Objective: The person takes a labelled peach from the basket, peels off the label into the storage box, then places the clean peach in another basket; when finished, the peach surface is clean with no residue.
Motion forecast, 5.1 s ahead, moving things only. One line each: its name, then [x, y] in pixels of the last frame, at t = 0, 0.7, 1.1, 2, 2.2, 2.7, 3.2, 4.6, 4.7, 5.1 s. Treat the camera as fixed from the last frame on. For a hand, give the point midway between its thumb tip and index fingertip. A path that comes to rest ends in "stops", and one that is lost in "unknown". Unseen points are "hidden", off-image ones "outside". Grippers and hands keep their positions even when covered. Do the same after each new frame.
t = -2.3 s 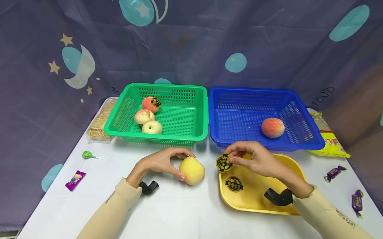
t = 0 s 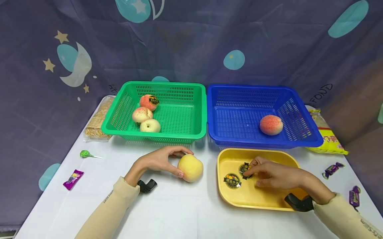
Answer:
yellow peach: [190, 168] [190, 168] [195, 166] [237, 93] [241, 92] [247, 102] [247, 114] [261, 111] stops
left hand: [193, 167] [193, 167] [198, 164] [241, 89] [247, 88] [255, 99] [257, 112] [212, 105] [201, 106] [156, 109]
right hand: [255, 181] [269, 161] [299, 127] [308, 125] stops

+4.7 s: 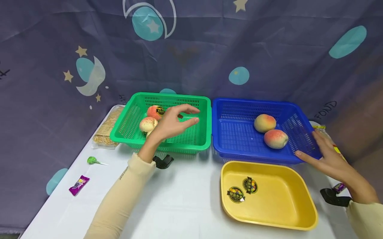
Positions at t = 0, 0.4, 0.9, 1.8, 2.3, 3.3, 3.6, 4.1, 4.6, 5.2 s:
pale cream peach with pink blush: [149, 135] [149, 135] [149, 135] [149, 135] [149, 135] [149, 135] [149, 135] [156, 136] [159, 137] [162, 135]
left hand: [204, 117] [162, 118] [134, 122] [131, 126] stops
right hand: [313, 141] [313, 140] [286, 128] [199, 115] [174, 114] [165, 129] [164, 131] [162, 136] [165, 136] [166, 136]

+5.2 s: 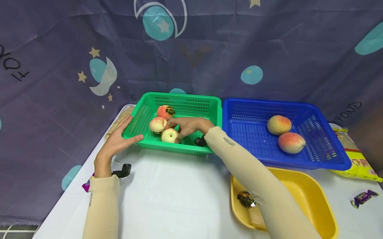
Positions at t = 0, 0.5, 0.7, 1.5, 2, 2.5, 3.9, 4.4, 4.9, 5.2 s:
pale cream peach with pink blush: [171, 136] [172, 136] [172, 136] [184, 123] [214, 123] [223, 137] [209, 179] [212, 181] stops
round black and yellow label: hidden hidden hidden [176, 117] [207, 116] [217, 128] [201, 171] [207, 173] [210, 173] [211, 175]
right hand: [175, 137] [175, 137] [175, 137] [188, 122] [219, 123] [229, 139] [213, 181] [220, 181] stops

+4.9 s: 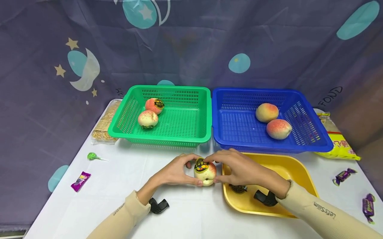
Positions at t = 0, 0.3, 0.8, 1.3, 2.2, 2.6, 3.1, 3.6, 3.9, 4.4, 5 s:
round black and yellow label: [202, 165] [202, 167] [203, 167] [206, 172] [205, 172] [214, 163] [251, 179] [259, 194] [257, 195] [259, 197] [260, 197]
right hand: [214, 172] [214, 171] [209, 163] [209, 165] [211, 168] [223, 161] [257, 174] [266, 190] [266, 190] [269, 195] [265, 196]

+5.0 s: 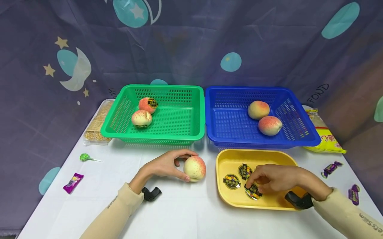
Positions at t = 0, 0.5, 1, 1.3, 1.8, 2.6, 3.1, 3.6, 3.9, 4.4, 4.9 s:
pale cream peach with pink blush: [196, 170] [197, 171] [207, 165] [217, 155] [232, 121] [246, 112] [248, 118] [249, 127] stops
right hand: [258, 190] [258, 167] [254, 143] [278, 131] [306, 128] unknown

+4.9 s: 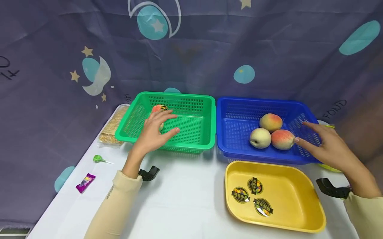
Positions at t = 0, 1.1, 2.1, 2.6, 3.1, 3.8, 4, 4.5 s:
red-speckled cream peach with label: [154, 125] [154, 125] [151, 124] [159, 125] [165, 125] [171, 119] [182, 125] [198, 164]
left hand: [184, 123] [140, 126] [139, 126] unknown
right hand: [305, 131] [179, 111] [153, 123] [161, 125] [167, 125] [175, 120] [187, 126] [205, 165]

